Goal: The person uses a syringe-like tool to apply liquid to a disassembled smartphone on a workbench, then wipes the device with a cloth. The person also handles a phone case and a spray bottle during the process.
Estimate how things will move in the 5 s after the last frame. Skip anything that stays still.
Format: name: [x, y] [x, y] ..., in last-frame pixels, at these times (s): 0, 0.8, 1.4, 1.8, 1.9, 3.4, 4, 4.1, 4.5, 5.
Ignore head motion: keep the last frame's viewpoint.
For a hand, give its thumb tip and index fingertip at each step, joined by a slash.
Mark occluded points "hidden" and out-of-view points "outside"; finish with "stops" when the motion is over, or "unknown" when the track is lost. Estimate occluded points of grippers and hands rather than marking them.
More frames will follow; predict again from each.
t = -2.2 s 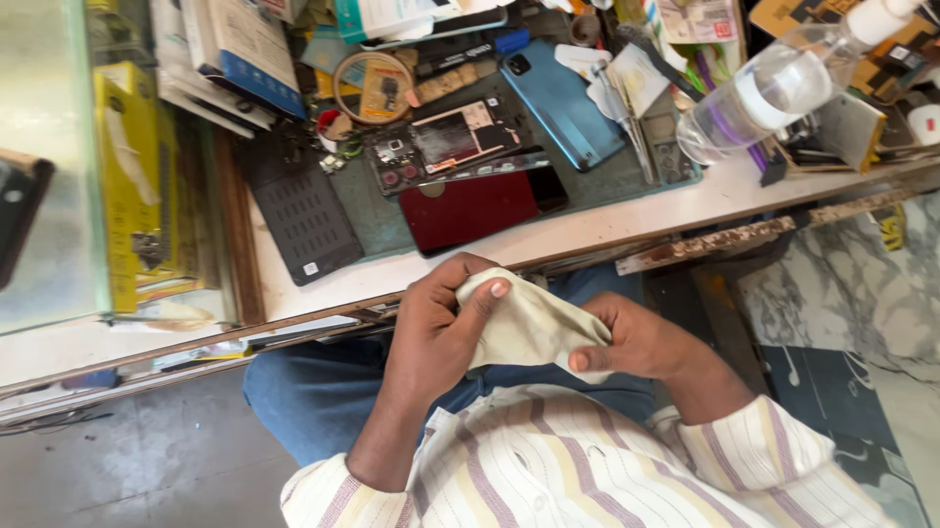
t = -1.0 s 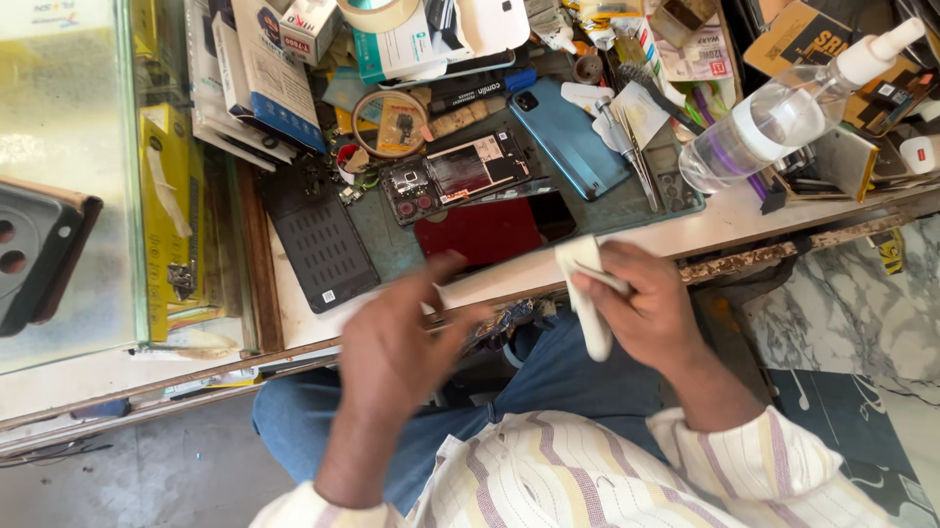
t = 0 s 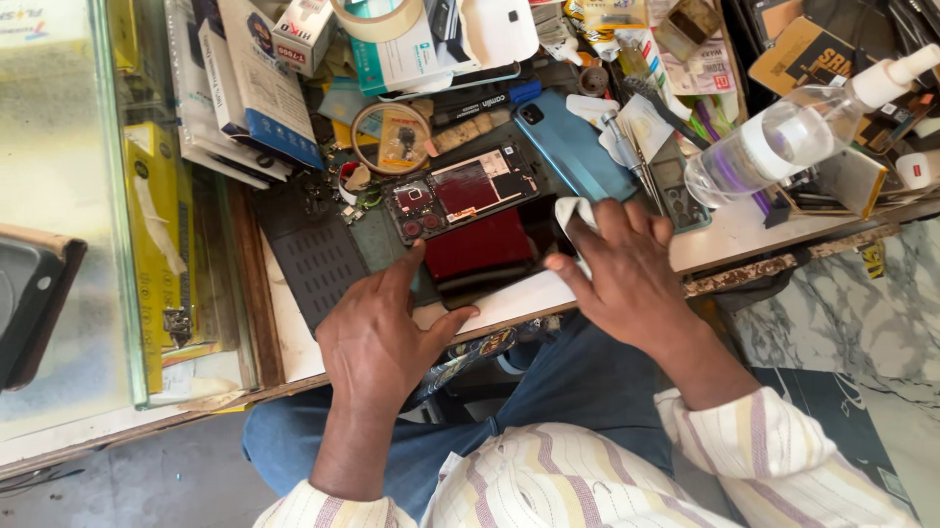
pale cleaning cloth: [573, 224] [452, 244] [480, 292] [517, 252] [445, 295] [576, 236] [442, 276] [437, 262] [540, 207] [572, 226]
left hand: [471, 316]/[412, 250] [453, 311]/[414, 264] [469, 311]/[413, 248] [469, 311]/[412, 255] [459, 308]/[411, 251] [480, 305]/[411, 251] [455, 313]/[414, 247] [445, 312]/[414, 244] [477, 304]/[409, 251] [478, 306]/[409, 250]
right hand: [533, 272]/[551, 228] [448, 301]/[458, 251] [508, 323]/[501, 302] [540, 293]/[527, 278] [481, 330]/[471, 309] [565, 277]/[574, 250] [445, 334]/[452, 290] [433, 331]/[452, 283] [513, 272]/[544, 213] [539, 318]/[567, 233]

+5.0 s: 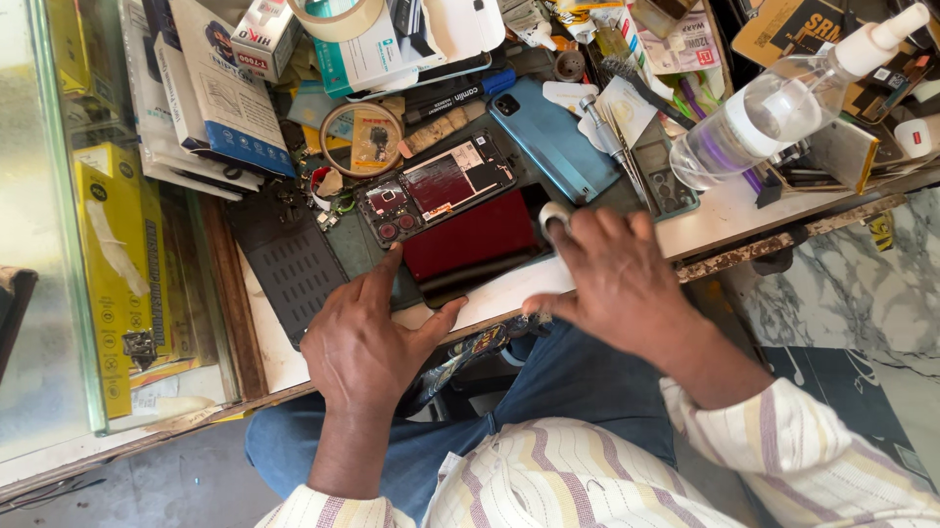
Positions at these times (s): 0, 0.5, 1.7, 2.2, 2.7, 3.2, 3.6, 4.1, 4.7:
pale cleaning cloth: [554, 219] [560, 226] [428, 290] [562, 227] [655, 275] [578, 330] [573, 339] [572, 349] [556, 396]
black phone back cover: [288, 264] [288, 264] [288, 264] [288, 264] [288, 264] [288, 264] [273, 278] stops
left hand: [461, 306]/[388, 253] [458, 306]/[389, 253] [445, 307]/[389, 252] [462, 305]/[389, 243] [465, 313]/[387, 242] [425, 317]/[396, 283] [369, 325]/[352, 304] [542, 389]/[530, 363] [576, 402]/[561, 358]
right hand: [524, 314]/[550, 225] [527, 296]/[556, 237] [442, 389]/[439, 297] [546, 283]/[565, 238] [616, 286]/[631, 259] [588, 351]/[591, 336] [580, 348]/[580, 334] [618, 346]/[598, 317] [574, 444]/[543, 366]

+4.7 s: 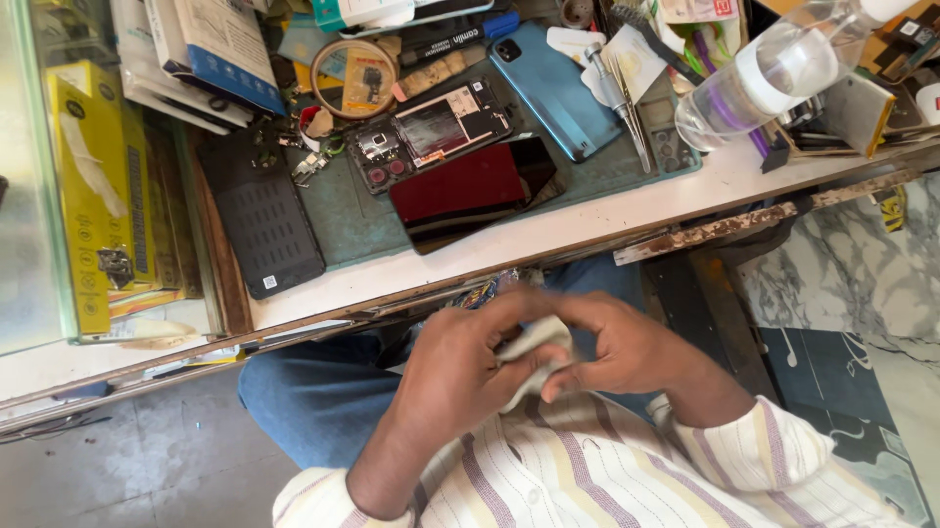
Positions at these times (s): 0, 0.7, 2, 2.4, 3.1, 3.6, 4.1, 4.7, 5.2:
pale cleaning cloth: [538, 348] [571, 306] [540, 187] [534, 190] [540, 182] [439, 229] [422, 245] [522, 237] [519, 226]
left hand: [556, 353]/[545, 310] [542, 325]/[510, 237] [452, 259]/[383, 185] [451, 259]/[380, 187] [451, 258]/[379, 187] [444, 262]/[382, 185] [427, 261]/[373, 187] [452, 256]/[380, 186] [454, 256]/[379, 188]
right hand: [552, 395]/[528, 320] [610, 290]/[572, 280] [492, 242]/[535, 141] [496, 245]/[527, 146] [496, 246]/[533, 129] [421, 326]/[422, 174] [421, 352]/[388, 207] [513, 290]/[523, 170] [500, 307]/[515, 187]

